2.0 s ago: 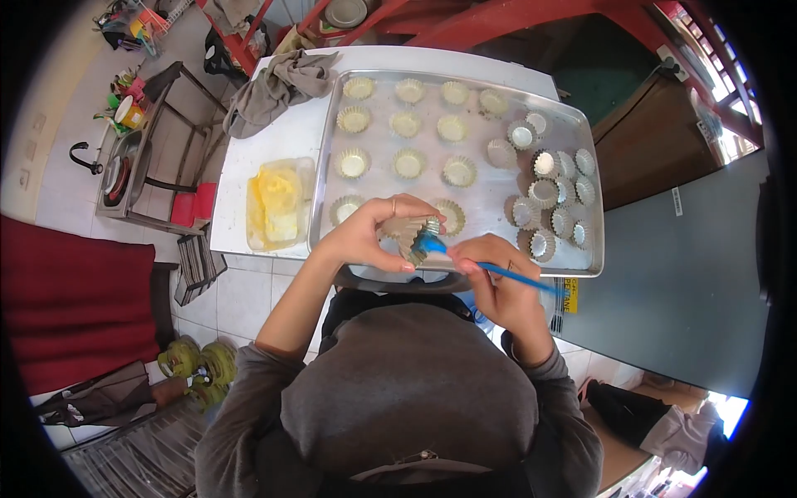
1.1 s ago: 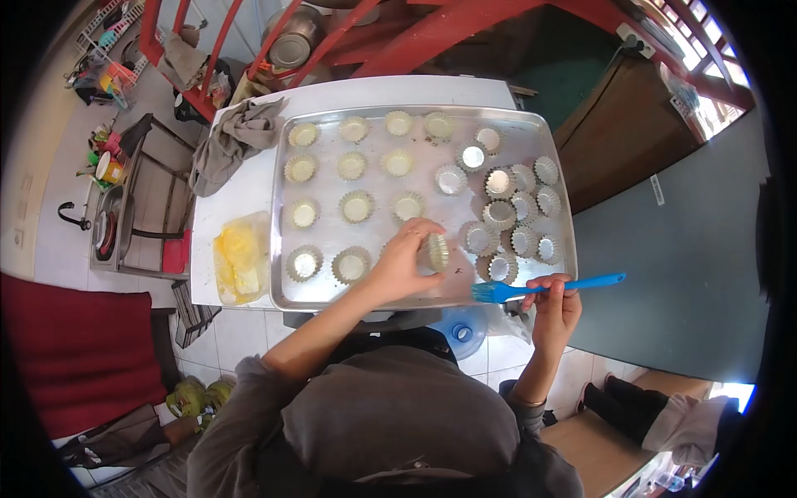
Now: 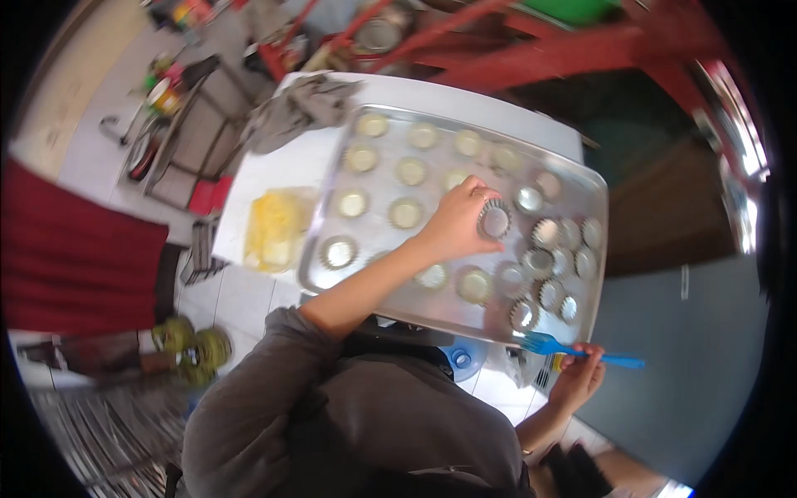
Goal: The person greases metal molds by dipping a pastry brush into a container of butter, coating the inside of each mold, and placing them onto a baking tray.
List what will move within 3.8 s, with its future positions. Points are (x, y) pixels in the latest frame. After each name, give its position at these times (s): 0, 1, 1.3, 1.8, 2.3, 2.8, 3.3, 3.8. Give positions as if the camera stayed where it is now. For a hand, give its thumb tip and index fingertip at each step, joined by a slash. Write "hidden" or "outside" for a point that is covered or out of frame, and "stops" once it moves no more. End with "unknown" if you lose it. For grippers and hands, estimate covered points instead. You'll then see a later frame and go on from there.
blue pastry brush: (580, 354) (255, 220) (255, 231) (230, 218) (206, 224) (190, 222) stops
fluted metal tart mold: (494, 220) (229, 235) (232, 235) (226, 235) (214, 229) (204, 226) (211, 225) (221, 171)
left hand: (492, 246)/(494, 196) (236, 249)/(221, 221) (238, 251)/(223, 219) (230, 249)/(217, 220) (215, 250)/(209, 214) (180, 235)/(217, 210) (178, 225)/(226, 210) (186, 227)/(218, 208)
right hand: (599, 354)/(591, 346) (246, 223)/(251, 224) (247, 233)/(251, 234) (222, 222)/(223, 223) (201, 224)/(198, 219) (185, 226)/(180, 222) (184, 230)/(181, 223) (187, 217)/(183, 215)

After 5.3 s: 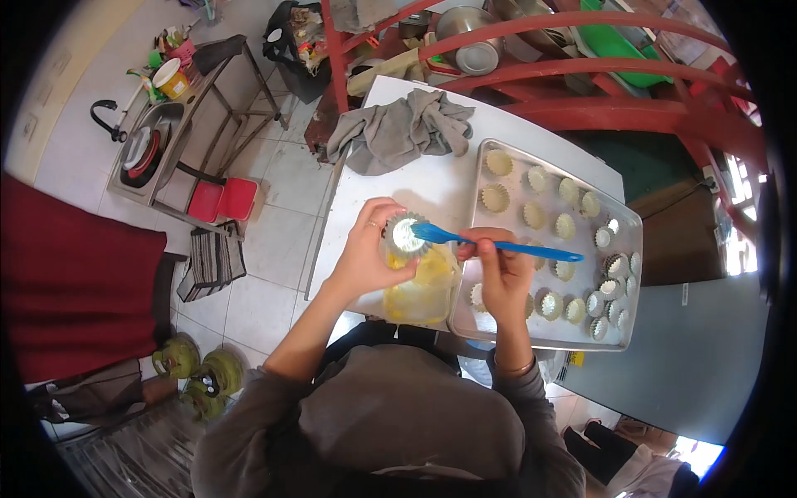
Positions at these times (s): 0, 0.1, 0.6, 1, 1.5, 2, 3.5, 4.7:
blue pastry brush: (496, 245) (479, 250) (470, 282) (472, 297) (483, 291) (495, 296) (464, 314) (496, 328)
fluted metal tart mold: (406, 235) (400, 249) (399, 253) (403, 259) (400, 280) (396, 272) (410, 274) (418, 293)
left hand: (413, 259)/(404, 211) (406, 275)/(398, 224) (370, 245)/(408, 236) (377, 251)/(414, 240) (371, 288)/(415, 252) (373, 293)/(414, 246) (381, 257)/(422, 249) (393, 320)/(421, 262)
right hand: (486, 242)/(475, 235) (457, 245)/(446, 240) (443, 278)/(438, 270) (444, 292)/(438, 284) (447, 298)/(438, 297) (459, 297)/(447, 300) (454, 298)/(452, 292) (473, 328)/(468, 327)

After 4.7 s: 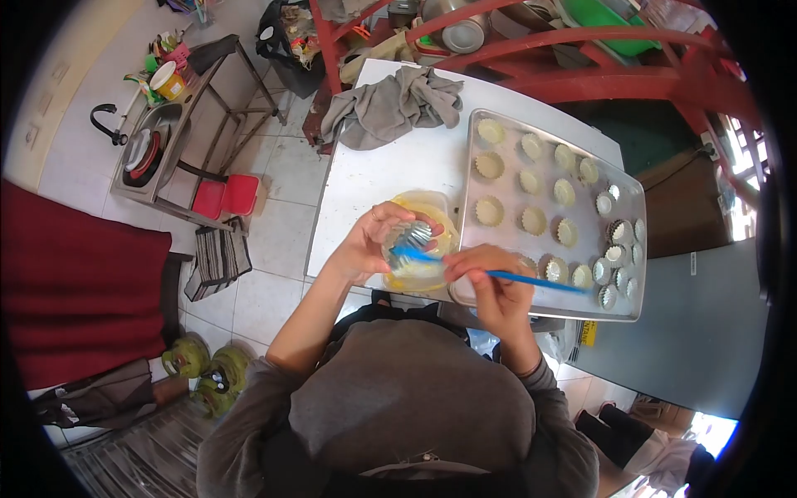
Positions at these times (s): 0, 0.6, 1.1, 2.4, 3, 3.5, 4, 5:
blue pastry brush: (491, 273) (488, 270) (479, 260) (519, 238) (489, 244) (475, 243) (451, 241) (468, 238)
fluted metal tart mold: (408, 244) (398, 243) (392, 245) (398, 219) (394, 227) (385, 231) stops
left hand: (384, 272)/(410, 214) (368, 275)/(396, 216) (352, 271)/(382, 213) (391, 216)/(397, 191) (381, 214)/(395, 206) (377, 224)/(392, 207) (364, 213)/(396, 207) (367, 231)/(390, 201)
right hand: (467, 274)/(461, 272) (480, 264)/(465, 261) (460, 256)/(442, 252) (475, 230)/(475, 220) (445, 254)/(441, 243) (435, 260)/(431, 249) (423, 235)/(420, 225) (440, 235)/(429, 234)

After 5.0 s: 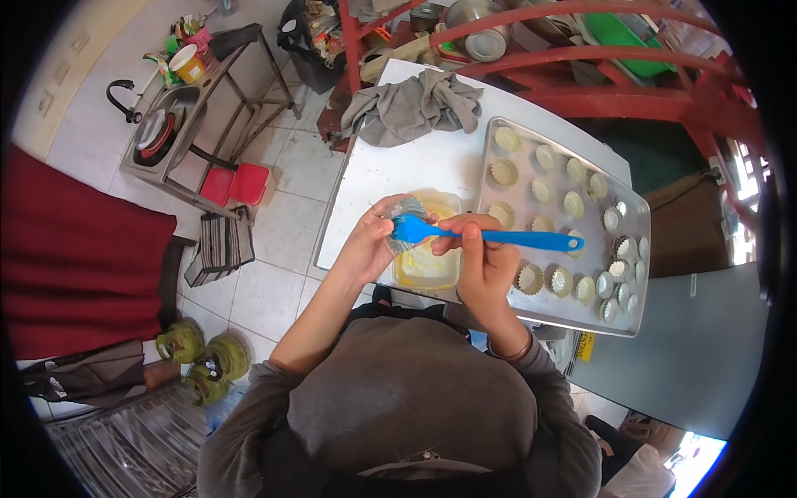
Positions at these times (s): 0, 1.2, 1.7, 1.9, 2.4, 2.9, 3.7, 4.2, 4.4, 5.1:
blue pastry brush: (488, 235) (505, 250) (562, 300) (628, 314) (658, 364) (658, 351) (661, 330) (586, 233) (474, 228) (433, 227)
fluted metal tart mold: (406, 225) (418, 236) (482, 255) (525, 268) (593, 225) (593, 219) (594, 208) stops
fluted metal tart mold: (611, 218) (611, 218) (611, 218) (611, 218) (611, 218) (619, 222) (582, 200) (355, 243) (362, 237) (366, 237)
left hand: (389, 222)/(411, 196) (392, 216)/(431, 207) (465, 233)/(493, 240) (526, 249)/(535, 249) (605, 211)/(599, 216) (613, 222)/(618, 201) (569, 221)/(565, 172) (362, 258)/(342, 224) (371, 256)/(351, 218) (374, 256)/(360, 220)
right hand: (462, 231)/(450, 228) (485, 245)/(472, 242) (544, 283)/(544, 275) (633, 316)/(624, 306) (664, 369)/(660, 361) (663, 353)/(659, 347) (669, 334)/(665, 327) (581, 232)/(569, 227) (463, 231)/(458, 224) (420, 226)/(418, 220)

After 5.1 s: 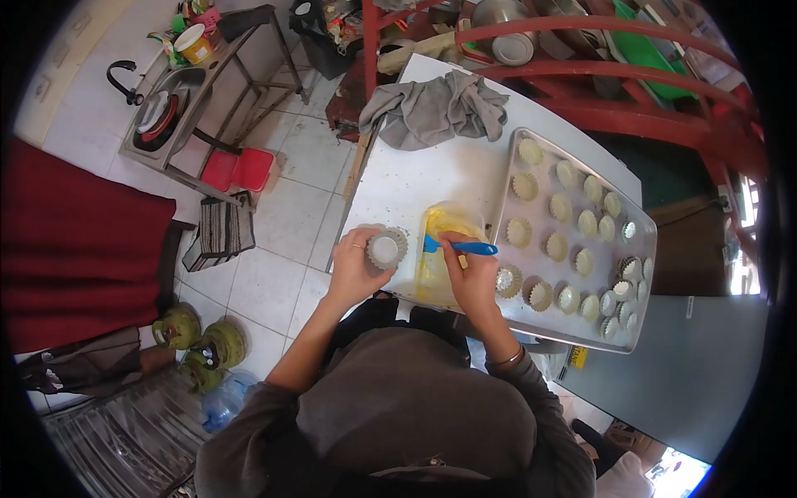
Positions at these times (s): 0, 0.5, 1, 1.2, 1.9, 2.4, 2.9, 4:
blue pastry brush: (458, 247) (489, 246) (467, 269) (478, 269) (496, 306) (507, 291) (508, 314) (523, 301)
fluted metal tart mold: (385, 249) (387, 246) (398, 253) (401, 251) (443, 259) (448, 261) (450, 256) (454, 252)
left hand: (391, 268)/(380, 231) (395, 267)/(382, 230) (403, 273)/(396, 231) (407, 275)/(400, 231) (439, 284)/(445, 237) (444, 283)/(444, 234) (445, 283)/(451, 236) (455, 279)/(452, 227)
right hand: (445, 245)/(443, 239) (480, 240)/(478, 231) (449, 267)/(451, 256) (465, 269)/(467, 258) (475, 302)/(477, 293) (490, 287)/(495, 279) (489, 303)/(491, 297) (501, 288)/(511, 279)

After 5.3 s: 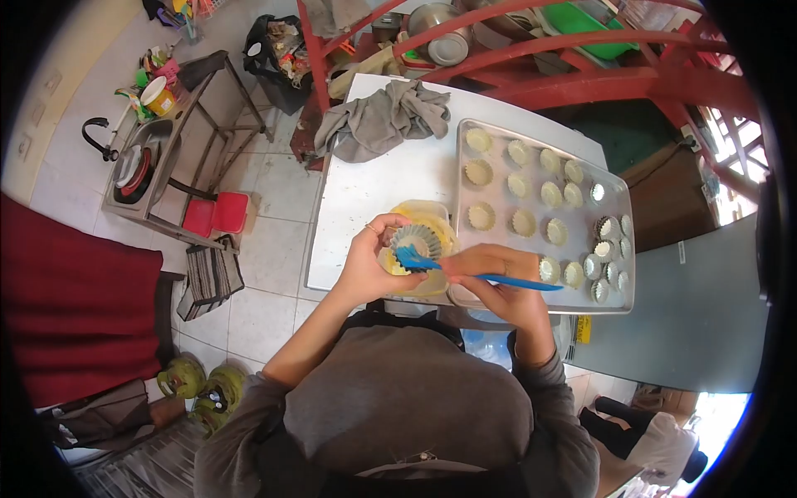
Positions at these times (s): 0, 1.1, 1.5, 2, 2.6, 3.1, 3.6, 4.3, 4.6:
blue pastry brush: (478, 274) (500, 260) (515, 253) (525, 252) (514, 247) (528, 250) (556, 247) (529, 256) (535, 248)
fluted metal tart mold: (415, 248) (423, 244) (442, 248) (438, 271) (431, 270) (437, 272) (451, 261) (446, 250) (447, 247)
left hand: (422, 273)/(408, 222) (417, 272)/(420, 220) (432, 275)/(442, 225) (435, 297)/(435, 237) (403, 286)/(445, 238) (415, 290)/(448, 240) (437, 288)/(464, 232) (434, 278)/(454, 233) (434, 275)/(453, 226)
right hand: (453, 275)/(449, 263) (471, 272)/(471, 259) (497, 271)/(492, 260) (490, 267)/(489, 256) (478, 256)/(479, 245) (487, 263)/(489, 253) (520, 255)/(524, 245) (502, 264)/(502, 252) (504, 255)/(504, 244)

